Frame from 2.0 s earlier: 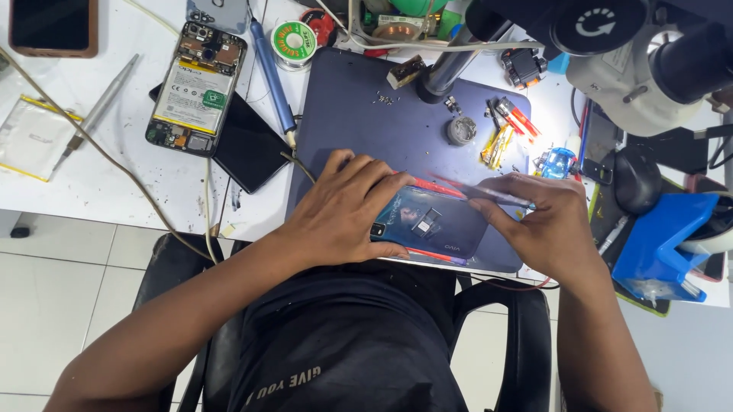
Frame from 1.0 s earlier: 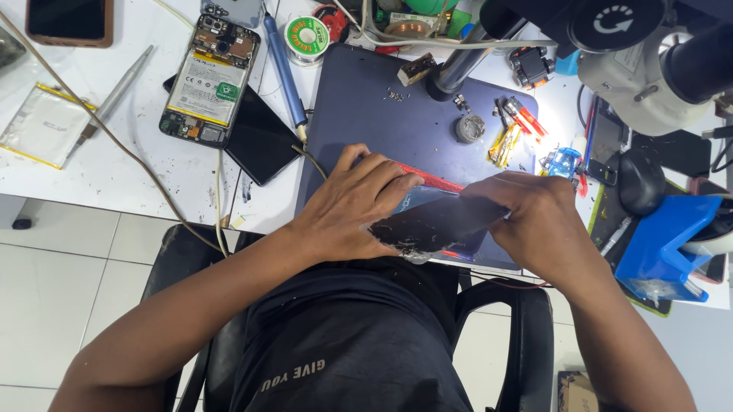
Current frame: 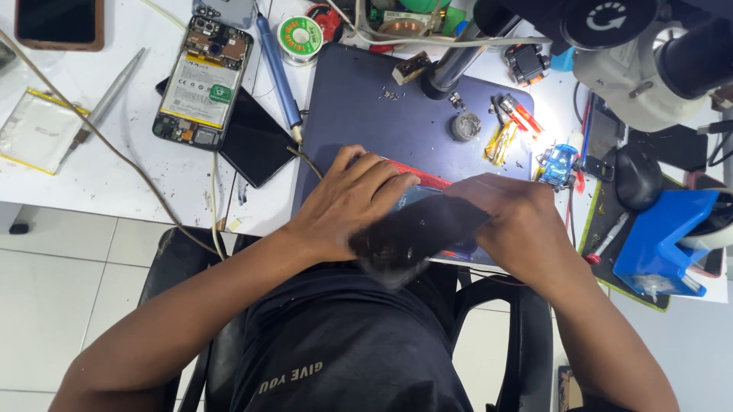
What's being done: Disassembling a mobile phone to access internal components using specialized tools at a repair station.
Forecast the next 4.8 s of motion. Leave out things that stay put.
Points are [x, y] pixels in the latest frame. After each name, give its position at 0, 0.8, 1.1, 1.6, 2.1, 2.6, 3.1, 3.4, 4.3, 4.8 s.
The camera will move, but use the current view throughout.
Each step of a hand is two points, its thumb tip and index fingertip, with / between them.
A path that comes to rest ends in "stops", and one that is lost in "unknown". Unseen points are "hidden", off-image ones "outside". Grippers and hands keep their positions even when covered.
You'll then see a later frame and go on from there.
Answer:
blue Vivo smartphone: [417, 200] [432, 209] [441, 212] [435, 208] [411, 309] [412, 312] [412, 315] [414, 314] [356, 347] [361, 346]
black and gold plastic screen-protector sheet: [417, 235] [563, 166] [582, 174] [563, 170] [541, 281] [506, 256] [477, 210] [456, 208] [474, 288] [477, 299]
left hand: [391, 203]/[413, 179] [413, 245]/[408, 173] [412, 246]/[424, 174] [424, 251]/[420, 187] [433, 291]/[435, 268] [437, 292]/[439, 265] [440, 296]/[434, 277] [440, 298]/[436, 277] [398, 340]/[413, 311] [405, 343]/[410, 315]
right hand: [483, 212]/[444, 197] [509, 219]/[515, 231] [513, 218]/[516, 226] [497, 202]/[501, 210] [475, 256]/[476, 254] [471, 279]/[473, 263] [455, 262]/[474, 274] [451, 265]/[465, 271] [427, 334]/[444, 353] [426, 340]/[443, 357]

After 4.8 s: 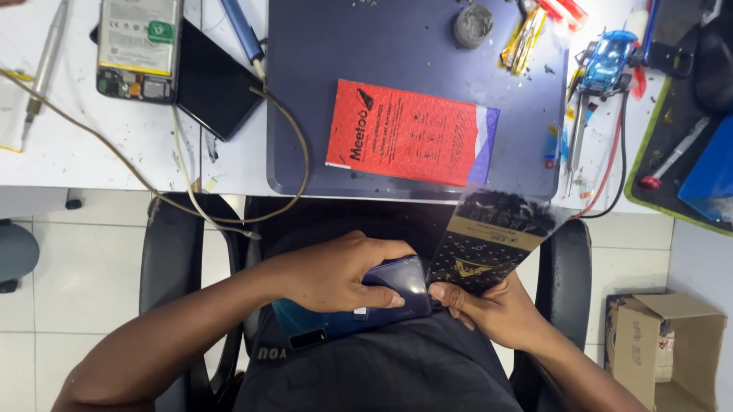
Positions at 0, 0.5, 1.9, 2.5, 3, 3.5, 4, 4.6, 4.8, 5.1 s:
black and gold plastic screen-protector sheet: [490, 244] [486, 240] [494, 236] [498, 231] [495, 221] [477, 238] [485, 247] [486, 248] [483, 244] [482, 241]
left hand: [400, 299]/[412, 266] [395, 292]/[400, 271] [396, 287]/[407, 249] [399, 286]/[406, 245] [403, 292]/[405, 272] [403, 290]/[408, 263] [403, 290]/[403, 271] [401, 294]/[407, 264] [403, 293]/[408, 262] [403, 292]/[404, 272]
right hand: [430, 292]/[451, 309] [425, 285]/[436, 301] [431, 283]/[453, 306] [432, 273]/[445, 303] [428, 274]/[444, 299] [426, 291]/[448, 310] [430, 289]/[438, 308] [433, 300]/[445, 319] [429, 295]/[440, 317] [428, 295]/[439, 318]

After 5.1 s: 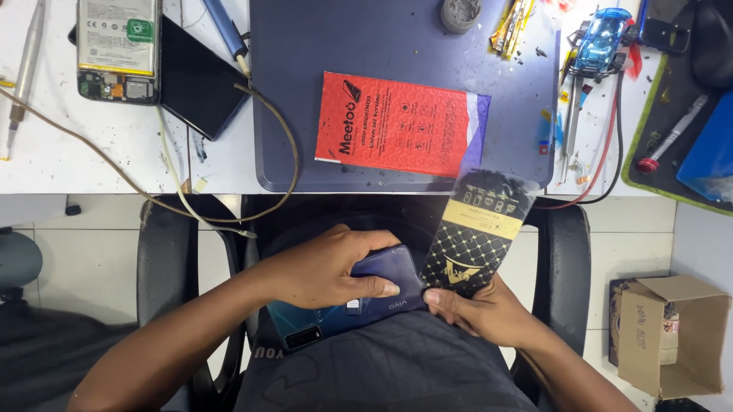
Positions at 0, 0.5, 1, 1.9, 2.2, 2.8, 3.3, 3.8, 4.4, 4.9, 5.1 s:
blue Vivo smartphone: [346, 299] [343, 286] [398, 294] [406, 288] [413, 295] [409, 305] [398, 305] [385, 299] stops
black and gold plastic screen-protector sheet: [478, 233] [472, 235] [574, 165] [608, 181] [551, 161] [556, 155] [539, 155] [539, 171] [524, 161] [516, 164] [515, 171]
left hand: [398, 288]/[400, 267] [396, 269]/[397, 242] [421, 247]/[402, 198] [460, 273]/[437, 227] [468, 283]/[453, 236] [466, 272]/[448, 234] [448, 266]/[450, 237] [436, 266]/[421, 234] [421, 268]/[430, 217] [417, 268]/[425, 220] [417, 269]/[423, 222]
right hand: [425, 289]/[437, 311] [434, 292]/[448, 312] [463, 215]/[445, 205] [477, 224]/[482, 248] [481, 232]/[499, 242] [465, 223]/[465, 238] [454, 227]/[458, 238] [452, 232]/[446, 247] [439, 230]/[435, 236] [421, 227]/[421, 214] [426, 236]/[429, 217]

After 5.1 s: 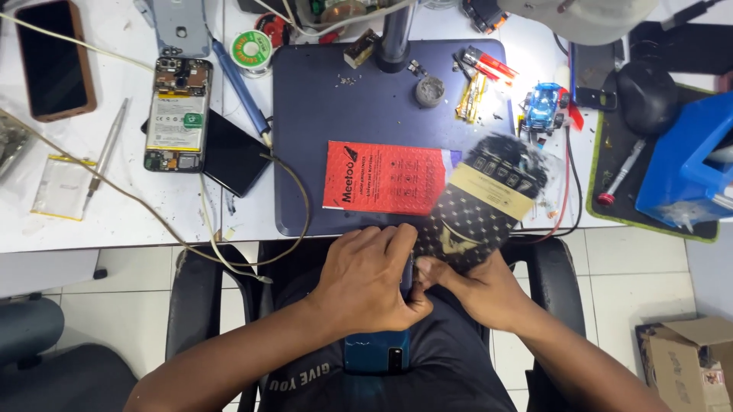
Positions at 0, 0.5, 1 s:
right hand: [416, 263]/[420, 249] [419, 271]/[419, 280] [416, 270]/[414, 276]

